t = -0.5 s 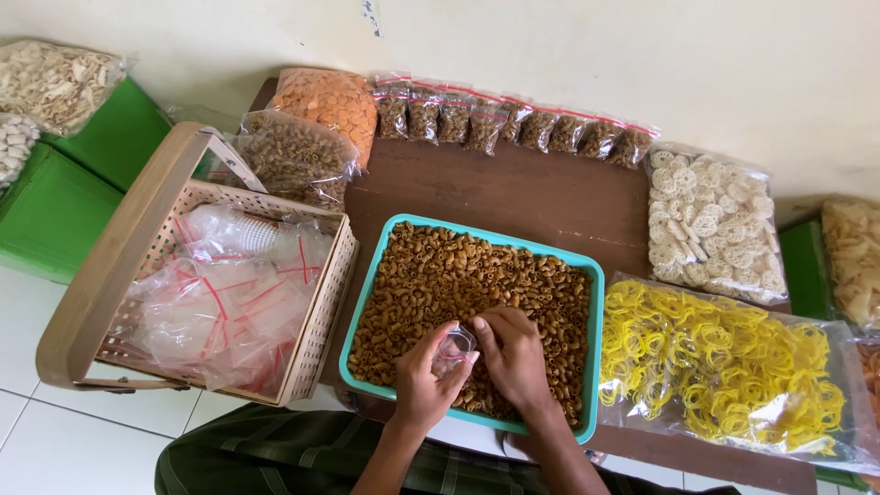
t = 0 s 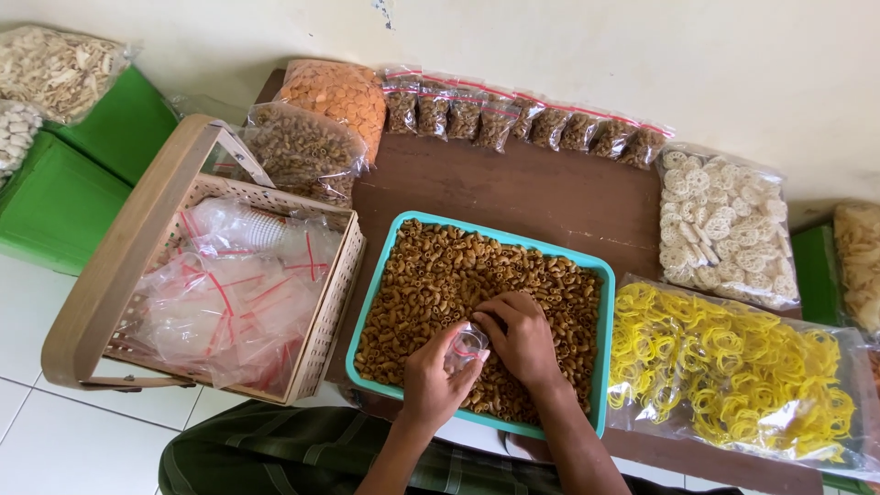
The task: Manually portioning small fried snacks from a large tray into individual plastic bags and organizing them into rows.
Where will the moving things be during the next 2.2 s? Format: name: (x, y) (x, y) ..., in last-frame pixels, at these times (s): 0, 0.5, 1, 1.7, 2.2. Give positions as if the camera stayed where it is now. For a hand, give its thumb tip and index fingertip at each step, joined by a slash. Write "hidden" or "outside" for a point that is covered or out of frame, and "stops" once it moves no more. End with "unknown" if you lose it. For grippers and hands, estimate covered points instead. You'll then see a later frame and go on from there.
left hand: (479, 355)/(464, 324) (477, 360)/(465, 324) (485, 361)/(464, 324) (476, 354)/(461, 324) (495, 374)/(469, 317)
right hand: (478, 318)/(481, 309) (476, 338)/(482, 334) (471, 311)/(487, 284) (476, 325)/(482, 316) (458, 348)/(463, 288)

